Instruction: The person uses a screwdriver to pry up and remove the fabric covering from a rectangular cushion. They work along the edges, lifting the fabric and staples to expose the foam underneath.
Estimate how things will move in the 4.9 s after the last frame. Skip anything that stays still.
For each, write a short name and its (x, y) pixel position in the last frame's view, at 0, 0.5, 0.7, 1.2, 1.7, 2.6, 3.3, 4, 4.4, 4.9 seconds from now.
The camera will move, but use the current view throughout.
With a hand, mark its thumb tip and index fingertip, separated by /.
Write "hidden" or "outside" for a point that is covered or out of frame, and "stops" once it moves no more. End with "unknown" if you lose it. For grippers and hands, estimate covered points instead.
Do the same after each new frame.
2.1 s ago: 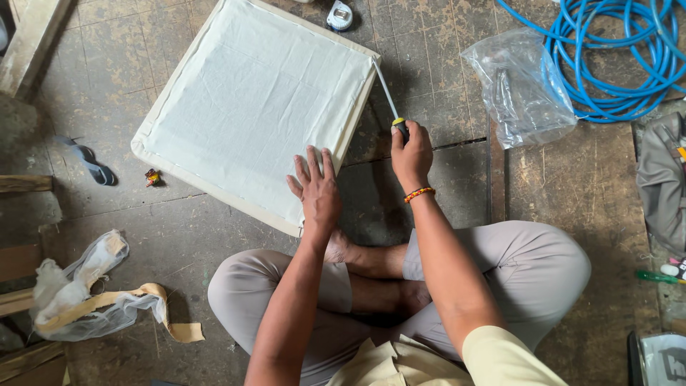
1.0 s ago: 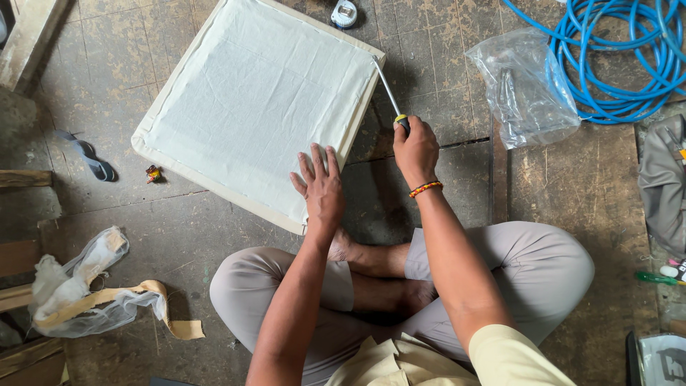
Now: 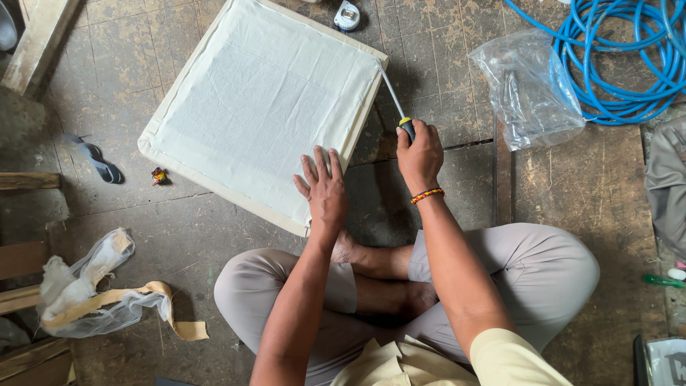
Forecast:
screwdriver with black and yellow handle: (402, 113) (398, 116) (381, 101) (371, 83) (404, 109) (394, 188) (427, 190) (370, 244) (379, 244) (373, 238)
square cushion with white fabric covering: (264, 107) (264, 107) (264, 107) (264, 107) (264, 107) (264, 107) (264, 107) (265, 153) (275, 156) (270, 151)
left hand: (332, 187)/(330, 150) (326, 191)/(323, 156) (315, 182)/(312, 147) (308, 172)/(306, 131) (310, 177)/(306, 133) (389, 91)/(395, 106) (325, 166)/(329, 163) (312, 216)/(253, 221) (319, 218)/(263, 216) (314, 216)/(260, 212)
right hand: (401, 128)/(413, 121) (394, 131)/(407, 123) (380, 118)/(392, 112) (380, 90)/(362, 98) (404, 114)/(400, 123) (387, 212)/(401, 202) (422, 221)/(420, 215) (383, 264)/(386, 246) (391, 262)/(394, 244) (385, 252)/(386, 239)

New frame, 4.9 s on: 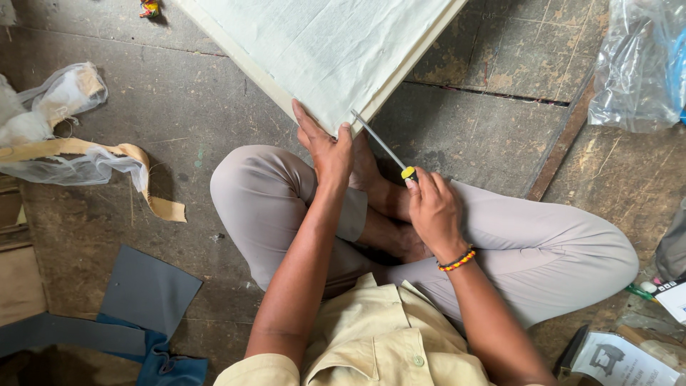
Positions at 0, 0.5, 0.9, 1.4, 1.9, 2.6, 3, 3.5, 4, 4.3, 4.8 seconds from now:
screwdriver with black and yellow handle: (402, 166) (380, 175) (365, 174) (413, 192) (405, 170) (383, 185) (386, 184) (390, 185) (394, 182) (386, 192) (375, 199)
square cushion with white fabric covering: (322, 27) (320, 16) outside outside (332, 8) (336, 20) (337, 23) (343, 30) (347, 35) stops
left hand: (344, 124)/(288, 99) (342, 123)/(285, 95) (337, 112)/(284, 90) (397, 109)/(402, 106) (344, 68)/(341, 41) (351, 105)/(337, 98) (344, 106)/(333, 100) (351, 111)/(339, 104) (353, 110)/(341, 106) (353, 99)/(341, 99) (352, 100)/(343, 97)
right hand: (410, 184)/(415, 171) (395, 189)/(378, 199) (382, 193)/(363, 203) (430, 210)/(407, 213) (415, 195)/(423, 179) (393, 210)/(402, 195) (395, 206)/(404, 191) (400, 206)/(407, 191) (404, 201)/(410, 187) (402, 202)/(391, 211) (391, 209)/(375, 221)

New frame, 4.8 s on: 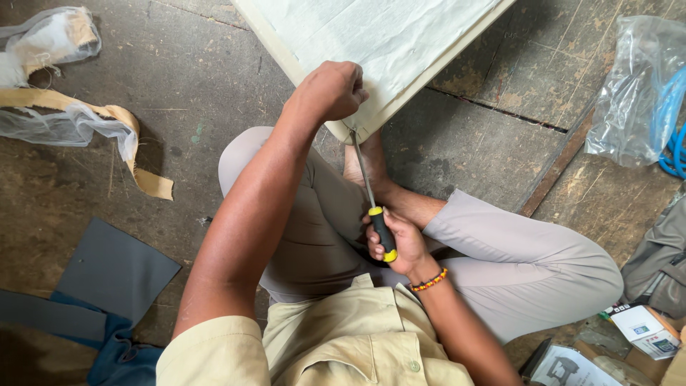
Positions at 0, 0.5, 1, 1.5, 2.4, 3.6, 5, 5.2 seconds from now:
screwdriver with black and yellow handle: (372, 199) (387, 185) (386, 193) (382, 190) (371, 186) (367, 186) (493, 163) (510, 165)
square cushion with white fabric covering: (370, 27) (371, 25) (370, 24) (365, 20) (360, 21) (355, 9) outside outside
left hand: (364, 95)/(355, 91) (365, 92)/(354, 90) (365, 91)/(354, 88) (364, 86)/(350, 82) (357, 81)/(351, 74) (352, 86)/(347, 76) (430, 92)/(425, 70) (460, 95)/(453, 99)
right hand: (387, 212)/(370, 221) (393, 207)/(402, 197) (391, 215)/(400, 205) (384, 211)/(396, 199) (384, 199)/(368, 209) (379, 189)/(362, 209) (491, 183)/(517, 173) (510, 184)/(533, 173)

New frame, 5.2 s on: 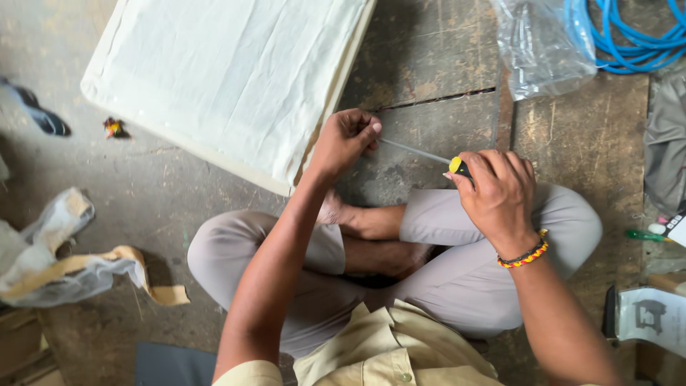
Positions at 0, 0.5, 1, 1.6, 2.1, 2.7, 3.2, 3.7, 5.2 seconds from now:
screwdriver with black and yellow handle: (443, 160) (485, 148) (436, 172) (375, 173) (287, 152) (280, 156) (400, 126) (395, 76) (398, 69)
square cushion with white fabric covering: (234, 56) (234, 56) (237, 85) (236, 84) (240, 76) (236, 71) (235, 63) (235, 61) (224, 63)
left hand: (381, 124)/(380, 128) (387, 72)/(382, 41) (287, 189)/(273, 172) (271, 167)/(264, 167) (272, 170)/(270, 160) (278, 171)/(273, 171) (251, 156)/(248, 160) (292, 155)/(289, 147) (294, 157)/(294, 153)
right hand: (452, 174)/(462, 158) (486, 167)/(508, 154) (427, 187)/(435, 171) (371, 201)/(378, 188) (280, 183)/(296, 164) (281, 181)/(292, 166) (391, 140)/(408, 130) (398, 99)/(406, 73) (400, 90)/(401, 63)

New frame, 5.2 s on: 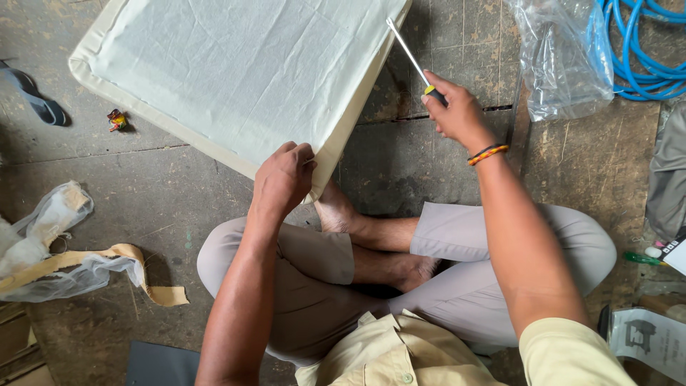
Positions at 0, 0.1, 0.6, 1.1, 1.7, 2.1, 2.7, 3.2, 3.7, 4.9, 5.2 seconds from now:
screwdriver with black and yellow handle: (422, 77) (421, 74) (425, 75) (417, 85) (423, 42) (435, 121) (424, 122) (357, 150) (295, 129) (399, 137) (369, 110)
square cushion with white fabric covering: (244, 59) (245, 58) (245, 55) (246, 55) (245, 49) (240, 43) (241, 49) (252, 69) (252, 69) (252, 69) (256, 81)
left hand: (312, 162)/(311, 158) (311, 162)/(309, 158) (307, 161)/(304, 155) (290, 145)/(285, 154) (290, 138)/(286, 135) (372, 49)/(362, 39) (308, 17)/(298, 5) (362, 154)/(366, 157) (303, 129)/(308, 137) (164, 99)/(116, 109) (169, 101)/(162, 118)
right hand: (423, 100)/(425, 71) (424, 101)/(425, 72) (420, 98)/(432, 77) (411, 105)/(418, 85) (411, 69)/(419, 44) (425, 149)/(436, 126) (417, 148)/(424, 129) (363, 190)/(372, 165) (369, 189)/(372, 165) (378, 174)/(388, 164) (347, 141)/(360, 139)

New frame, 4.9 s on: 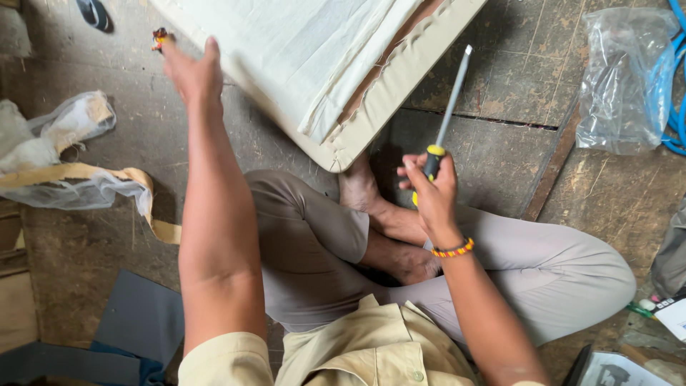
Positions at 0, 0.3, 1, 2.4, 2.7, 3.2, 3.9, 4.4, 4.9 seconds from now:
screwdriver with black and yellow handle: (443, 132) (417, 98) (401, 212) (401, 204) (407, 200) (406, 194) (409, 201) (403, 203) (403, 209)
square cushion with white fabric covering: (316, 34) (315, 38) (320, 52) (341, 64) (344, 62) (343, 55) (350, 47) (353, 55) (355, 55)
left hand: (213, 33)/(161, 31) (218, 36)/(203, 54) (250, 37)/(184, 27) (365, 150)/(334, 151) (367, 149)/(336, 153) (369, 146)/(337, 149) (375, 143)/(338, 146) (378, 144)/(336, 143) (379, 141)/(340, 141)
right hand: (411, 164)/(423, 157) (386, 124)/(399, 125) (408, 237)/(407, 212) (409, 222)/(404, 205) (412, 216)/(409, 211) (405, 210)/(414, 199) (413, 219)/(409, 202) (411, 225)/(405, 199) (409, 229)/(404, 202)

